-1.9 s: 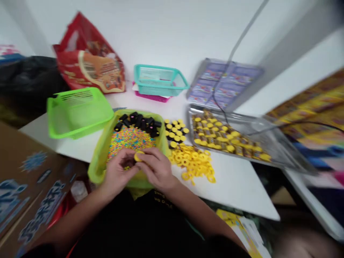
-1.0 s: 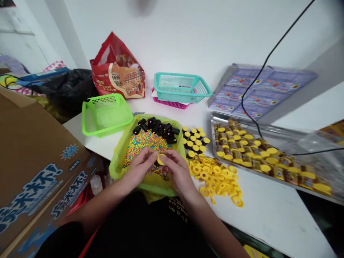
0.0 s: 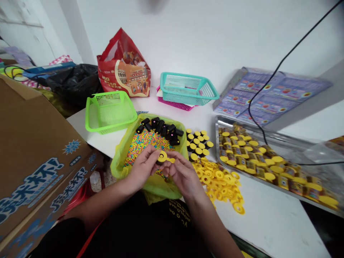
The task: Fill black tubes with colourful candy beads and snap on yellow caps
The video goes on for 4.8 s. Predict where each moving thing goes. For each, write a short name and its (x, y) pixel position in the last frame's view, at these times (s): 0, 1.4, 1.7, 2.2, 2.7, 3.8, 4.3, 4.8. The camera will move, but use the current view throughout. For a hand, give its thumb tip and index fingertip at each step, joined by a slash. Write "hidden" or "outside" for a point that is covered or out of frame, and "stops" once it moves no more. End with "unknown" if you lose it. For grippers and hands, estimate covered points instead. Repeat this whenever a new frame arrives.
black tube with yellow cap: (161, 158) hidden (197, 129) hidden hidden hidden hidden hidden
black tube: hidden hidden hidden (149, 138) (159, 145) (166, 164) (160, 162) (165, 162)
left hand: (163, 149)/(158, 158) (144, 134)/(144, 133) (141, 133)/(145, 131) (150, 141)/(153, 137) (161, 149)/(158, 148) (157, 162)/(164, 158) (149, 156)/(152, 156) (170, 167)/(166, 163)

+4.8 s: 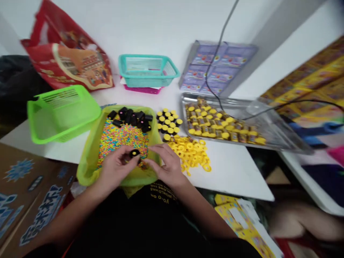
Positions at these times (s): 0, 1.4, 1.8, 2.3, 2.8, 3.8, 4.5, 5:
black tube: (134, 153) (140, 160) (136, 163) (138, 165) (138, 167) (131, 155) (139, 158) (156, 139)
yellow cap: hidden (147, 157) (144, 161) (142, 160) (141, 162) (133, 151) (141, 154) (151, 137)
left hand: (140, 157)/(137, 154) (155, 164)/(146, 161) (152, 167)/(144, 161) (141, 157)/(134, 159) (135, 152)/(136, 161) (132, 144)/(132, 152) (136, 151)/(135, 159) (134, 145)/(136, 152)
right hand: (151, 158)/(150, 152) (143, 150)/(144, 154) (140, 150)/(132, 152) (134, 152)/(133, 155) (134, 149)/(133, 154) (138, 152)/(132, 149) (137, 155)/(137, 152) (145, 139)/(147, 135)

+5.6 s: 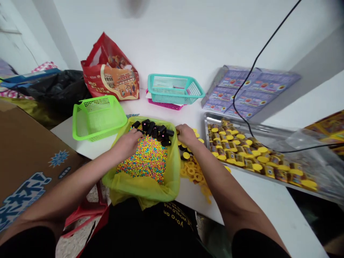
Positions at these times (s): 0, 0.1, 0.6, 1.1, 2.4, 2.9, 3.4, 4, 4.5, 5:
yellow cap: (177, 139) (178, 137) (180, 130) hidden hidden hidden hidden hidden hidden hidden
black tube: (138, 140) (138, 141) (137, 146) (145, 153) (139, 162) (152, 173) (147, 170) (149, 176) (151, 175) (152, 171)
yellow cap: hidden hidden hidden hidden (188, 164) (160, 173) (151, 166) (152, 169) (153, 170) (153, 164)
left hand: (136, 141)/(141, 142) (134, 137)/(140, 137) (133, 148)/(137, 146) (146, 160)/(146, 155) (138, 168)/(139, 165) (157, 180)/(155, 171) (158, 176)/(151, 168) (150, 160)/(152, 167) (152, 162)/(147, 172) (153, 158)/(151, 166)
right hand: (177, 135)/(174, 134) (176, 135)/(174, 135) (179, 135)/(180, 134) (188, 161)/(189, 161) (187, 165)/(185, 160) (159, 176)/(156, 165) (155, 166)/(155, 164) (151, 165)/(153, 164) (152, 163)/(156, 168) (153, 158)/(154, 159)

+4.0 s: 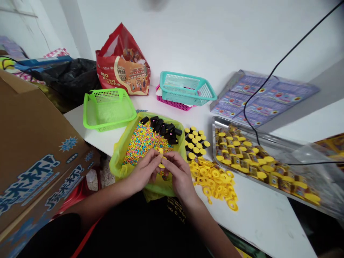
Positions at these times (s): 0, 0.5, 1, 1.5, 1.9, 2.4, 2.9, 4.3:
black tube: (160, 169) (162, 169) (162, 165) (161, 165) (163, 165) (189, 134) (186, 133) hidden
yellow cap: (162, 163) (163, 164) (163, 159) (165, 159) (164, 160) (191, 130) (188, 130) hidden
black tube: (145, 120) (145, 120) (145, 120) (145, 120) (145, 120) (145, 120) (144, 119) (151, 148)
left hand: (162, 154)/(161, 162) (164, 156)/(156, 166) (164, 153)/(160, 161) (163, 152)/(159, 161) (164, 154)/(158, 163) (164, 155)/(159, 163) (147, 125)/(145, 123) (149, 150)/(150, 149)
right hand: (162, 159)/(163, 158) (163, 157)/(166, 163) (164, 152)/(164, 154) (163, 162)/(162, 155) (160, 166)/(158, 160) (191, 133)/(192, 132) (189, 135)/(190, 133) (202, 152)/(202, 155)

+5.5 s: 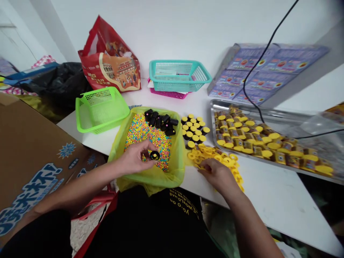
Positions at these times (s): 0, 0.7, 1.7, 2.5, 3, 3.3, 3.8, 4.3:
yellow cap: (202, 168) (162, 156) (158, 152) stops
left hand: (158, 162)/(154, 153) (166, 162)/(160, 159) (164, 158)/(157, 156) (156, 149)/(154, 156) (163, 159)/(161, 153) (161, 160)/(160, 155) (158, 149)/(157, 156) (158, 149)/(155, 155)
right hand: (199, 167)/(202, 167) (160, 152)/(165, 155) (157, 149)/(161, 151) (158, 146)/(159, 155) (160, 144)/(154, 147) (158, 144)/(154, 149) (157, 144)/(156, 153) (158, 144)/(156, 152)

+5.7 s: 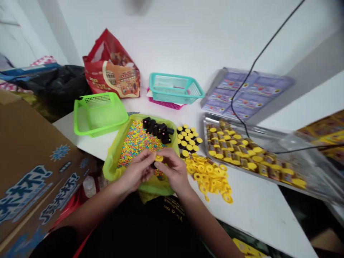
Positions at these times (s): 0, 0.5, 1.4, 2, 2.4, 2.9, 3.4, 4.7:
black tube: (156, 163) (153, 163) (178, 132) hidden hidden hidden hidden hidden
black tube: hidden hidden hidden hidden (166, 145) (153, 157) (154, 160) (149, 160)
yellow cap: hidden hidden hidden hidden hidden (190, 163) (179, 161) (153, 156)
left hand: (157, 152)/(153, 162) (152, 151)/(151, 160) (153, 149)/(148, 153) (168, 144)/(169, 141) (164, 149)/(163, 144) (151, 161)/(151, 158) (157, 167)/(157, 156) (156, 163)/(152, 152)
right hand: (155, 163)/(157, 155) (157, 158)/(155, 156) (173, 125)/(176, 128) (203, 166)/(205, 171) (185, 166)/(185, 164) (187, 163)/(189, 161) (178, 162)/(179, 157) (150, 156)/(150, 155)

